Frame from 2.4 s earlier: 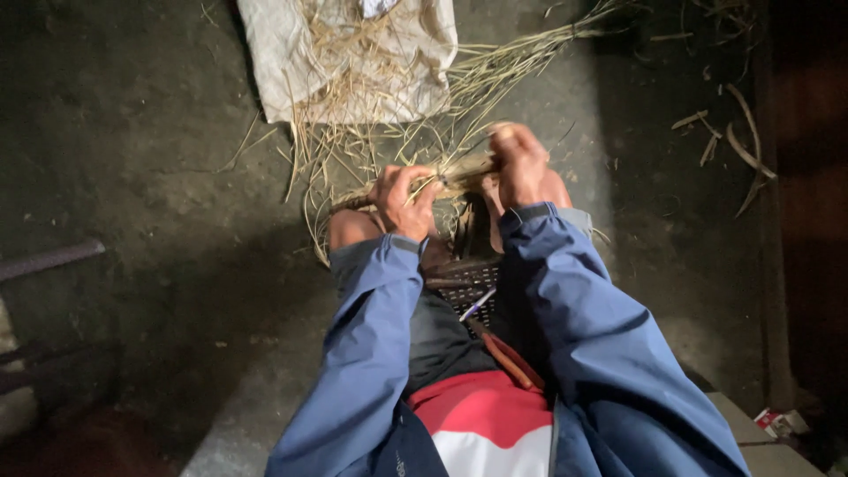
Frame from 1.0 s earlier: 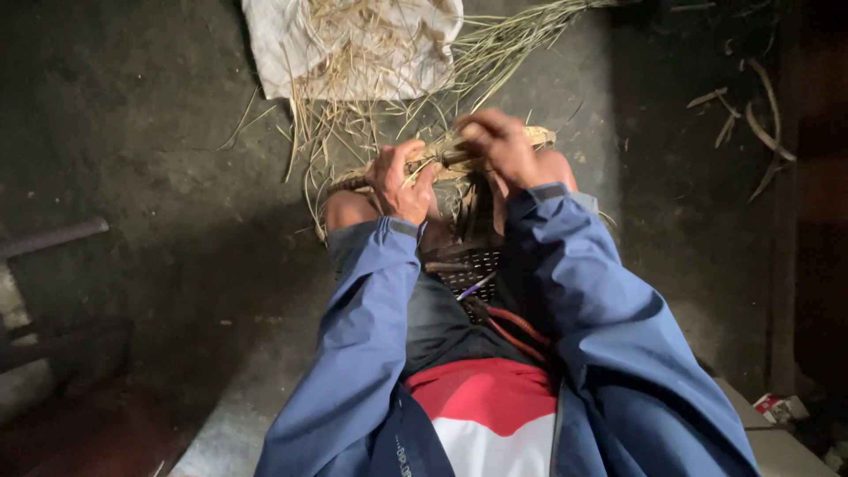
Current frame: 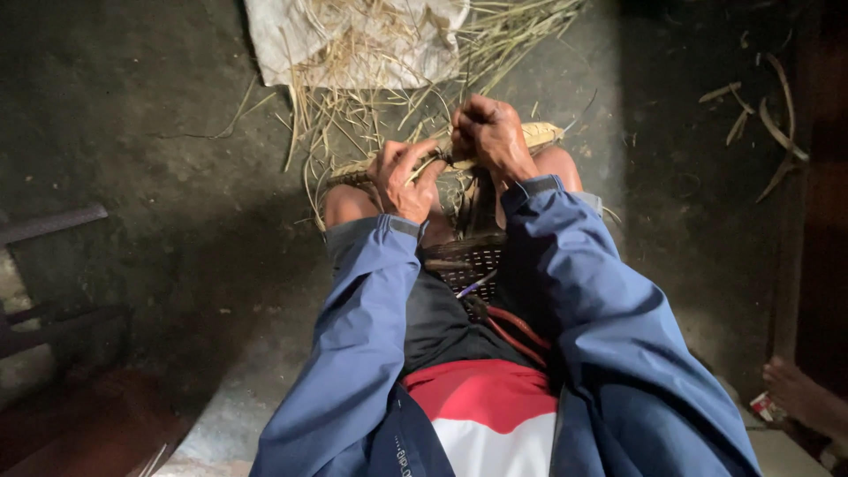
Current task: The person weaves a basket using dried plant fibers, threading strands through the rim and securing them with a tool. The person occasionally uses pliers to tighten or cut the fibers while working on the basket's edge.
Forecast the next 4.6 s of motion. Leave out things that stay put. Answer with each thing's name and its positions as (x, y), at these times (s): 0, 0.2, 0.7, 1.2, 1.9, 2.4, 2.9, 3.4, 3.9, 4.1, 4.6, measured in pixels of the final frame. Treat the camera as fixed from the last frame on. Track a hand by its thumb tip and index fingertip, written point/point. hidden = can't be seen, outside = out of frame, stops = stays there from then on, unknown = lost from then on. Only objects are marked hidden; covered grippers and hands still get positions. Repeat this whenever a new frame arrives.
thin dark binding strand: (450, 138) (462, 136) (470, 137) (462, 151) (527, 122) (483, 130) (439, 145) (440, 130) (441, 129) (440, 130) (457, 137)
left hand: (442, 159)/(433, 145) (442, 158)/(434, 149) (449, 156)/(445, 149) (416, 168)/(416, 131) (445, 161)/(444, 152) (445, 165)/(440, 158) (439, 156)/(436, 151) (437, 137)/(433, 126) (419, 126)/(419, 125) (427, 135)/(418, 127) (444, 158)/(443, 148)
right hand: (454, 124)/(451, 128) (483, 94)/(479, 104) (496, 91)/(493, 101) (424, 153)/(414, 139) (575, 77)/(585, 88) (522, 112)/(519, 103) (435, 145)/(436, 140) (444, 142)/(442, 132) (458, 137)/(458, 128) (453, 144)/(447, 123) (466, 120)/(463, 105)

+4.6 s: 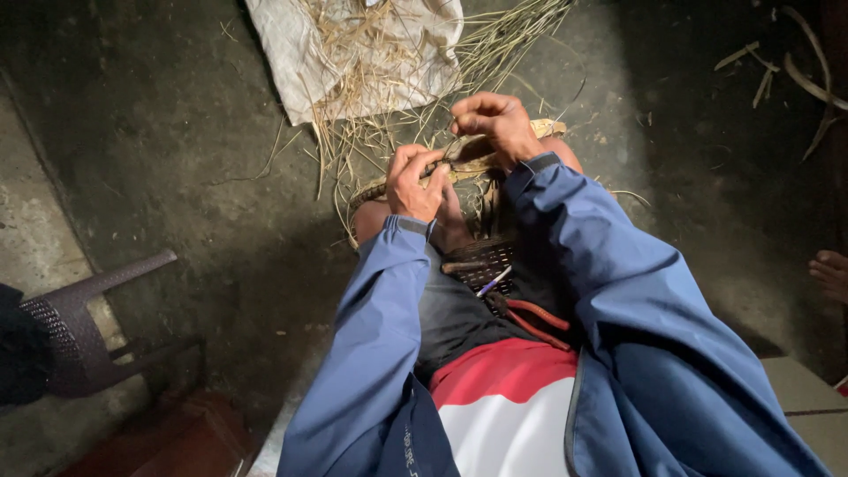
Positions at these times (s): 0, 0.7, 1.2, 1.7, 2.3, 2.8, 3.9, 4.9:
thin dark binding strand: (448, 143) (462, 133) (458, 144) (457, 142) (455, 143) (455, 142) (495, 106) hidden
left hand: (443, 165)/(440, 156) (435, 168)/(434, 173) (440, 169)/(438, 168) (442, 173)/(436, 164) (434, 164)/(430, 163) (437, 164)/(431, 166) (449, 165)/(447, 152) (450, 163)/(443, 137)
right hand: (454, 126)/(449, 113) (485, 107)/(477, 98) (467, 122)/(464, 116) (463, 123)/(462, 117) (463, 125)/(460, 120) (460, 125)/(459, 123) (547, 77)/(523, 65) (552, 136)/(528, 139)

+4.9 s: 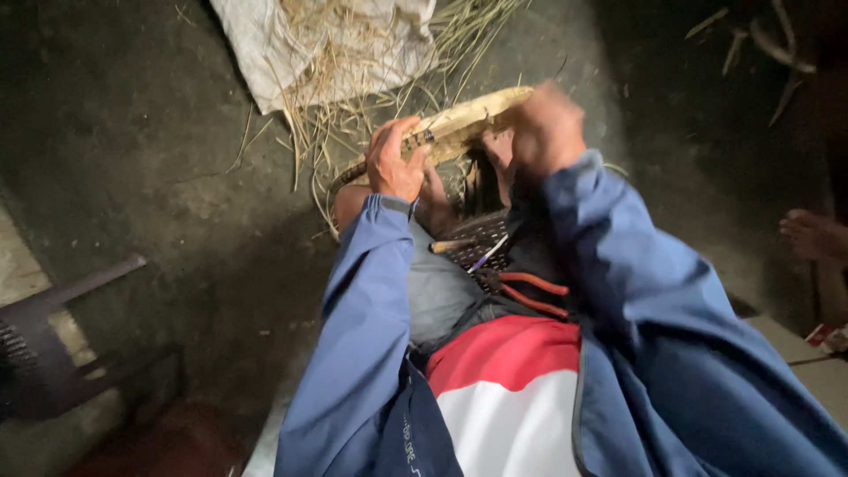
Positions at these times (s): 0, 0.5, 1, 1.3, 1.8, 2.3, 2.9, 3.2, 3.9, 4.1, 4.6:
round woven bamboo tray: (437, 135) (436, 140) (435, 140) (437, 140) (445, 96) (460, 74) (472, 68) (475, 70) (481, 64) (483, 65) (490, 63)
curved knife with wooden handle: (453, 244) (455, 243) (483, 214) (481, 191) (494, 186) (497, 166) (490, 144) (493, 140) (496, 126) (502, 117) (504, 111)
left hand: (425, 147)/(416, 120) (428, 149)/(422, 124) (428, 146)/(424, 130) (430, 145)/(428, 125) (397, 121)/(392, 101) (463, 146)/(431, 114) (480, 138)/(446, 104) (482, 141)/(452, 100) (475, 117)/(447, 93) (485, 118)/(458, 92) (485, 120)/(464, 99)
right hand: (526, 115)/(501, 119) (460, 254)/(458, 237) (477, 214)/(456, 201) (484, 202)/(483, 185) (484, 189)/(479, 180) (492, 166)/(484, 163) (485, 147)/(480, 134) (488, 144)/(482, 129) (488, 126)/(494, 107) (496, 117)/(490, 98) (500, 106)/(497, 92)

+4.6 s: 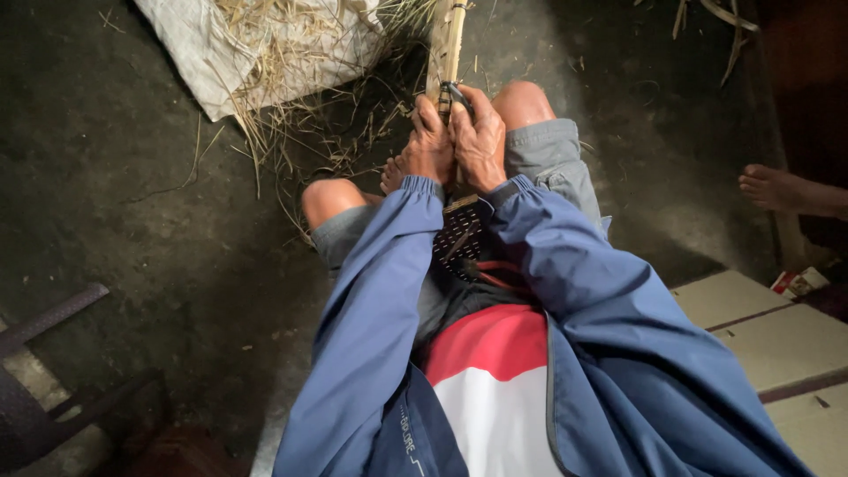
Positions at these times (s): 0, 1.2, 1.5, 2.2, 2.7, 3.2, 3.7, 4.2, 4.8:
round woven bamboo tray: (445, 60) (433, 54) (446, 60) (433, 69) (429, 77) (436, 74) (445, 64) (451, 69) (454, 59)
curved knife with wooden handle: (464, 110) (443, 88) (459, 96) (447, 111) (448, 112) (467, 117) (468, 113) (465, 121) (462, 139)
left hand: (447, 118)/(423, 98) (434, 127)/(407, 101) (425, 139)/(414, 115) (434, 119)/(407, 93) (431, 122)/(405, 94) (424, 125)/(405, 92) (430, 124)/(415, 92) (433, 128)/(417, 96) (433, 133)/(416, 104)
right hand: (460, 106)/(455, 90) (431, 85)/(434, 104) (450, 97)/(459, 104) (446, 108)/(435, 107) (447, 108)/(434, 102) (452, 116)/(454, 115) (451, 104)/(449, 104) (444, 112)/(441, 114) (444, 111)/(442, 111)

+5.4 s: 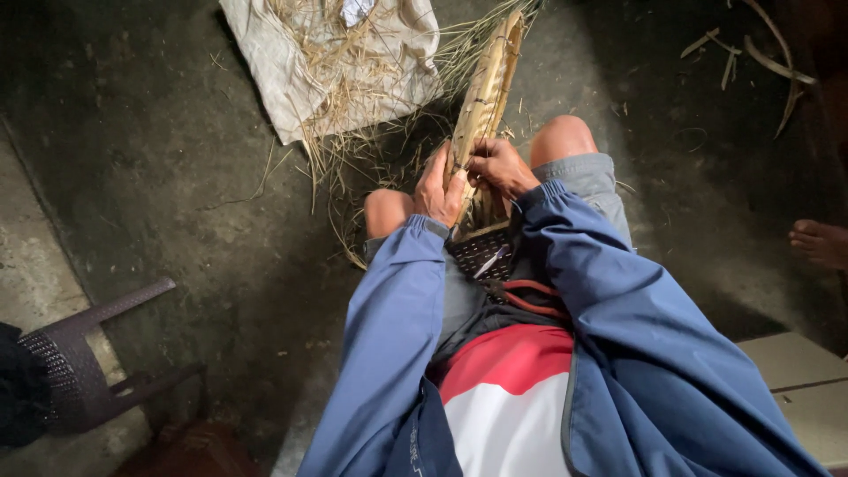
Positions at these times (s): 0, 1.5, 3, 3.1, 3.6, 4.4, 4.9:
round woven bamboo tray: (482, 113) (490, 110) (502, 109) (506, 107) (530, 123) (446, 139) (448, 152)
curved knife with wooden handle: (488, 179) (493, 187) (502, 176) (501, 175) (502, 189) (491, 193) (489, 194)
thin dark binding strand: (495, 68) (495, 68) (495, 68) (495, 68) (495, 68) (495, 68) (526, 106)
left hand: (462, 171)/(448, 142) (471, 175)/(453, 145) (471, 191)/(460, 149) (472, 189)/(460, 147) (441, 169)/(458, 149) (428, 183)/(446, 162) (447, 189)/(444, 187)
right hand: (459, 161)/(462, 160) (467, 171)/(469, 175) (482, 144)/(487, 143) (484, 144)/(489, 143) (477, 158)/(484, 153) (486, 149)/(491, 154) (474, 146)/(481, 151)

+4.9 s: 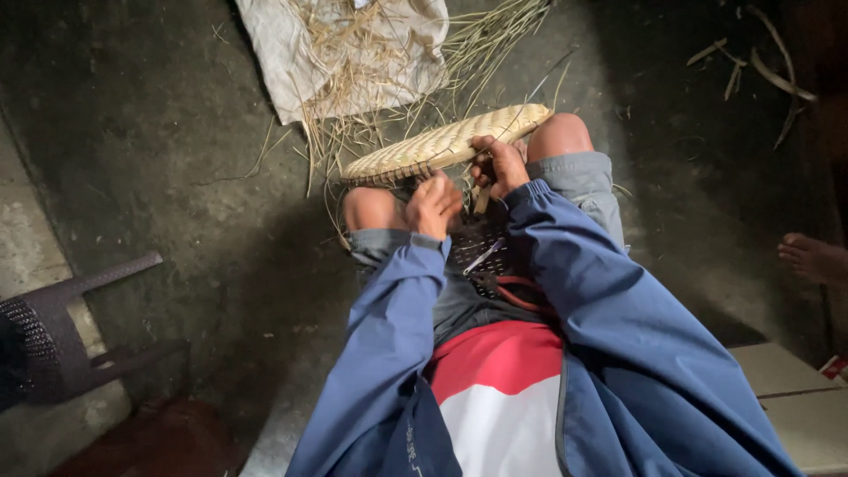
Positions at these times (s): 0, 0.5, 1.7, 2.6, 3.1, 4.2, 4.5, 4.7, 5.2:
round woven bamboo tray: (447, 143) (447, 144) (447, 132) (452, 130) (450, 133) (443, 143) (450, 142) (434, 145) (419, 146)
thin dark binding strand: (527, 102) (523, 106) hidden (565, 86) stops
left hand: (442, 180)/(440, 177) (466, 149)/(463, 157) (443, 151)/(444, 139) (451, 138)/(440, 138) (402, 174)/(393, 141) (383, 175)/(380, 151) (420, 184)/(428, 181) (392, 167)/(394, 177) (417, 168)/(412, 175)
right hand: (472, 138)/(479, 145) (476, 142)/(482, 151) (467, 136)/(473, 146) (464, 140)/(466, 139) (491, 120)/(492, 134) (476, 141)/(487, 152) (489, 134)/(498, 147) stops

